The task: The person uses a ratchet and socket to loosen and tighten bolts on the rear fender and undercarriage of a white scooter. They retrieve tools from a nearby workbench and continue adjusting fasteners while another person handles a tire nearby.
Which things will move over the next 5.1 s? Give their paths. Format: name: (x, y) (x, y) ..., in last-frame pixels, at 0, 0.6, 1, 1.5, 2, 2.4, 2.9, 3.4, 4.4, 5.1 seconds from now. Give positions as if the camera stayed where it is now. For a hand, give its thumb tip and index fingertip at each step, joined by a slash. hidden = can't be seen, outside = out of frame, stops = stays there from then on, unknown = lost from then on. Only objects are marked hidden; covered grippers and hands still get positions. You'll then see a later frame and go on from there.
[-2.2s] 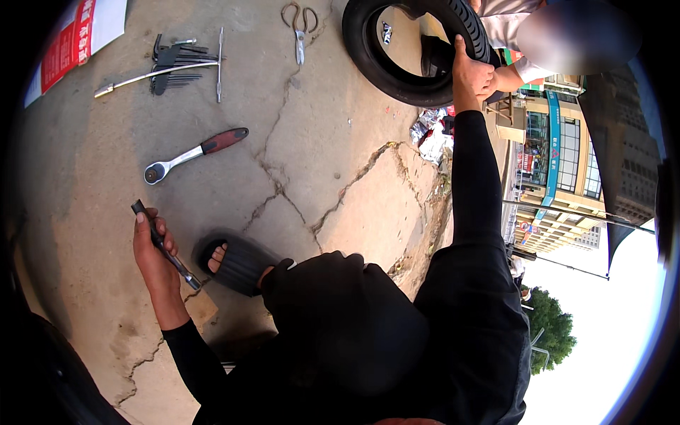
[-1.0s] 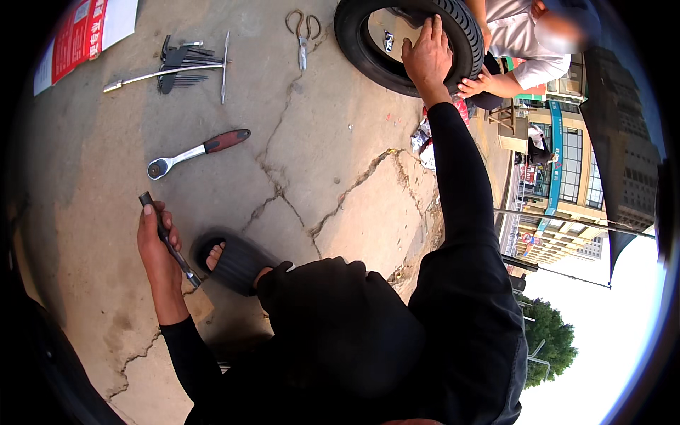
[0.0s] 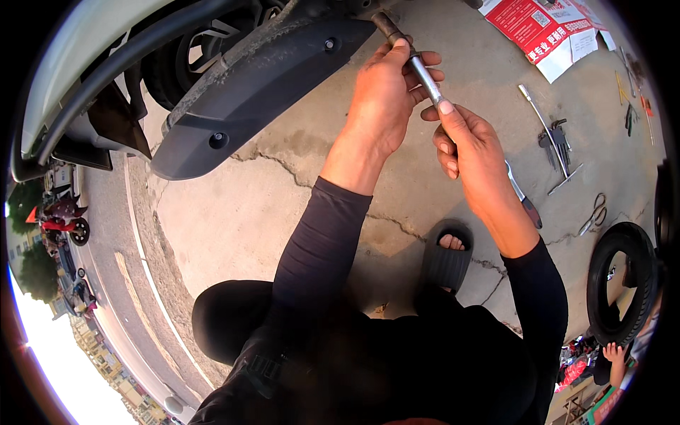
ratchet wrench with red-black handle: (521, 193) (521, 193) (521, 193) (521, 193) (513, 192) (516, 190) (545, 142) (521, 102) (422, 93) (444, 80)
socket with extension bar: (410, 58) hidden hidden hidden (412, 2) (428, 5) (461, 9) (477, 14) (419, 5) (424, 9)
left hand: (398, 42)/(417, 48) outside outside outside outside outside outside outside outside outside
right hand: (447, 101)/(428, 123) (439, 1)/(437, 29) outside/(432, 10) (509, 78)/(507, 77) (497, 178)/(507, 164) (499, 153)/(503, 151) (538, 47)/(515, 66) (520, 28)/(505, 37) (482, 50)/(454, 37) (490, 46)/(462, 26)

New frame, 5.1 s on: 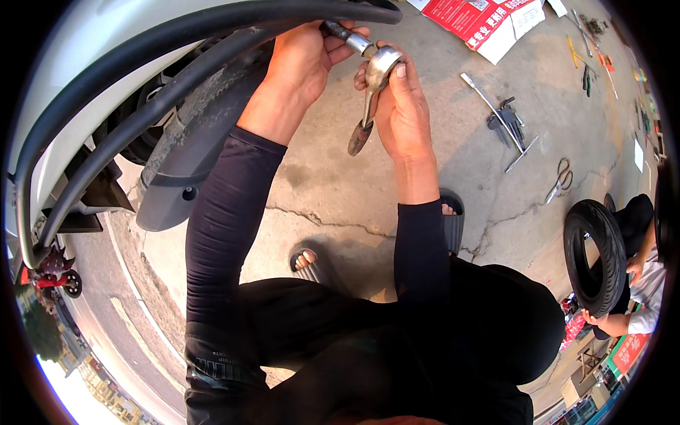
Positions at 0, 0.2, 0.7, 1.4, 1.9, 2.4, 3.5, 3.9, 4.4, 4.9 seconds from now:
ratchet wrench with red-black handle: (370, 104) (345, 119) (335, 117) (371, 126) (389, 98) (377, 81) (314, 105) (326, 140) (334, 125) (355, 128)
socket with extension bar: (346, 35) (347, 35) (348, 32) (342, 31) (344, 35) (349, 36) (333, 34) (332, 61) (337, 54) (360, 60)
left hand: (317, 8)/(346, 10) (316, 7)/(346, 9) (321, 6)/(354, 14) (312, 2)/(342, 8) (310, 6)/(345, 11) (315, 8)/(349, 17) (281, 156)/(264, 141) (320, 182)/(293, 186) (322, 169)/(304, 179) (335, 167)/(325, 176)
right hand: (409, 63)/(382, 46) (405, 69)/(376, 58) (403, 70)/(377, 54) (407, 77)/(383, 59) (405, 66)/(384, 45) (395, 64)/(378, 41) (373, 46)/(341, 46) (337, 67)/(329, 79) (328, 86)/(342, 94) (360, 94)/(367, 93)

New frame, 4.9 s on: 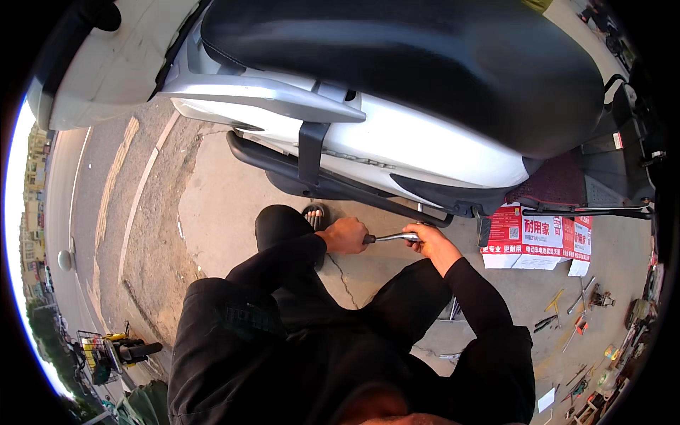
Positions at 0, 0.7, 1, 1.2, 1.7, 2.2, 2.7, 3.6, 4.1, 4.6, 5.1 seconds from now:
ratchet wrench with red-black handle: (387, 238) (400, 236) (437, 239) (410, 235) (424, 231) (400, 234) (425, 235) (418, 234) (437, 236) (435, 236) (428, 238)
socket with extension bar: (420, 215) (421, 217) (421, 221) (416, 213) (425, 209) (430, 208) (434, 195) (451, 201) (448, 197) (444, 192) (449, 199)
left hand: (365, 244)/(358, 242) (398, 238)/(397, 235) (453, 247)/(457, 242) (412, 246)/(408, 240) (429, 244)/(429, 236) (386, 239)/(386, 232) (431, 198)/(439, 206) (452, 192)/(460, 198) (449, 191)/(454, 197) (448, 198)/(451, 201) (444, 199)/(448, 203)
right hand: (403, 227)/(406, 229) (408, 233)/(415, 230) (409, 241)/(426, 231) (405, 235)/(421, 225) (413, 227)/(429, 220) (430, 230)/(426, 218) (427, 226)/(436, 227) (427, 224)/(431, 222) (429, 227)/(436, 228) stops

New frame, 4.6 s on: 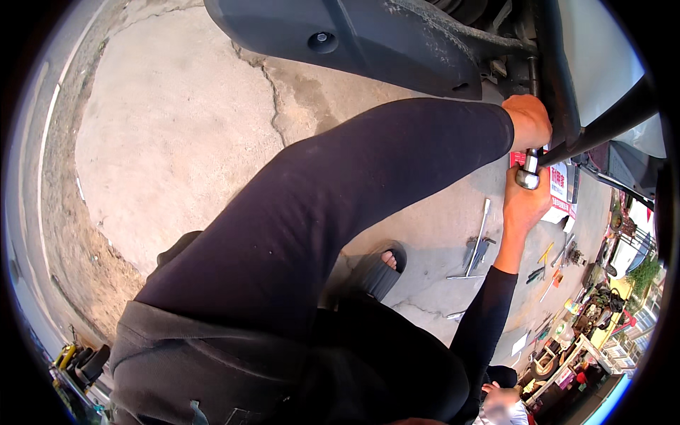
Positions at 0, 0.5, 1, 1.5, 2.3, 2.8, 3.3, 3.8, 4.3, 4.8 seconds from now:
ratchet wrench with red-black handle: (526, 180) (512, 181) (483, 172) (480, 173) (491, 181) (477, 168) (495, 156) (497, 159) (491, 173) (467, 163)
socket with extension bar: (532, 117) (539, 128) (528, 122) (534, 135) (535, 124) (521, 135) (503, 127) (501, 129) (507, 133) (501, 126)
left hand: (542, 127)/(537, 131) (535, 126)/(533, 133) (540, 127)/(539, 139) (546, 120)/(549, 135) (543, 125)/(540, 131) (537, 112)/(538, 128) (524, 97)/(525, 110) (526, 93)/(528, 105) (527, 92)/(527, 101) (524, 92)/(525, 97)
right hand: (515, 162)/(520, 167) (516, 168)/(521, 167) (523, 167)/(519, 159) (521, 166)/(518, 161) (528, 166)/(526, 154) (497, 163)/(506, 164) (486, 151)/(494, 157) (495, 152)/(501, 162) (494, 154)/(497, 162) (501, 157)/(499, 158)

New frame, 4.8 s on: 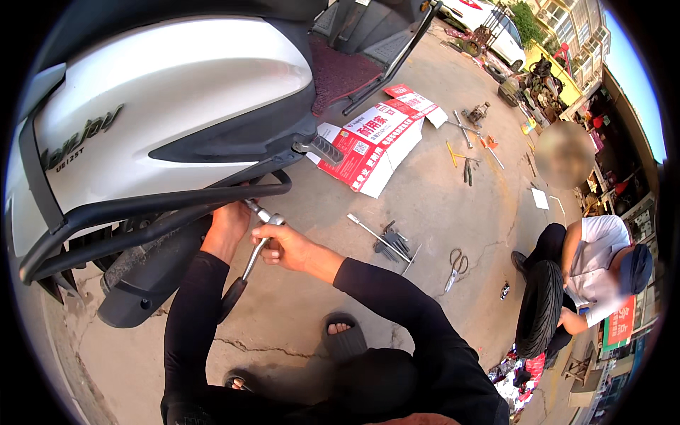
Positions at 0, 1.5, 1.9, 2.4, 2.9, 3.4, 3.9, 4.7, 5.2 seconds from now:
ratchet wrench with red-black handle: (251, 266) (286, 219) (280, 221) (269, 221) (252, 271) (239, 262) (261, 228) (274, 240) (271, 240)
socket with extension bar: (257, 209) (235, 206) (231, 206) (250, 209) (258, 206) (235, 206) (244, 216) (256, 212) (253, 215)
left hand: (239, 176)/(244, 176) (229, 179)/(242, 180) (228, 180)/(238, 185) (233, 185)/(247, 188) (246, 185)/(263, 187) (233, 186)/(250, 188) (238, 196)/(247, 196) (241, 190)/(256, 201) (237, 192)/(252, 203)
right hand: (260, 235)/(265, 234) (263, 232)/(261, 219) (257, 232)/(261, 229) (264, 229)/(261, 217) (256, 241)/(258, 235) (241, 232)/(245, 229) (261, 237)/(260, 229) (301, 218)/(290, 229) (344, 193)/(335, 196)

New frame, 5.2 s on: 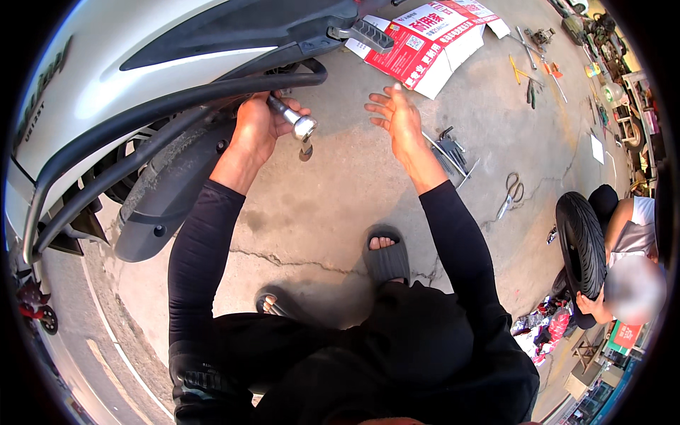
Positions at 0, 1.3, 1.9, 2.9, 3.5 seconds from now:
ratchet wrench with red-black handle: (305, 138) (321, 119) (267, 170) (345, 74) (298, 151)
socket with extension bar: (283, 109) (284, 102) (272, 105) (255, 104) (279, 110)
left hand: (262, 85)/(281, 96) (260, 73)/(289, 83) (257, 75)/(275, 93) (250, 83)/(270, 87) (268, 92)/(286, 106)
right hand: (396, 85)/(384, 90) (347, 106)/(334, 113) (250, 232)/(236, 217) (372, 33)/(381, 36) (284, 184)/(284, 178)

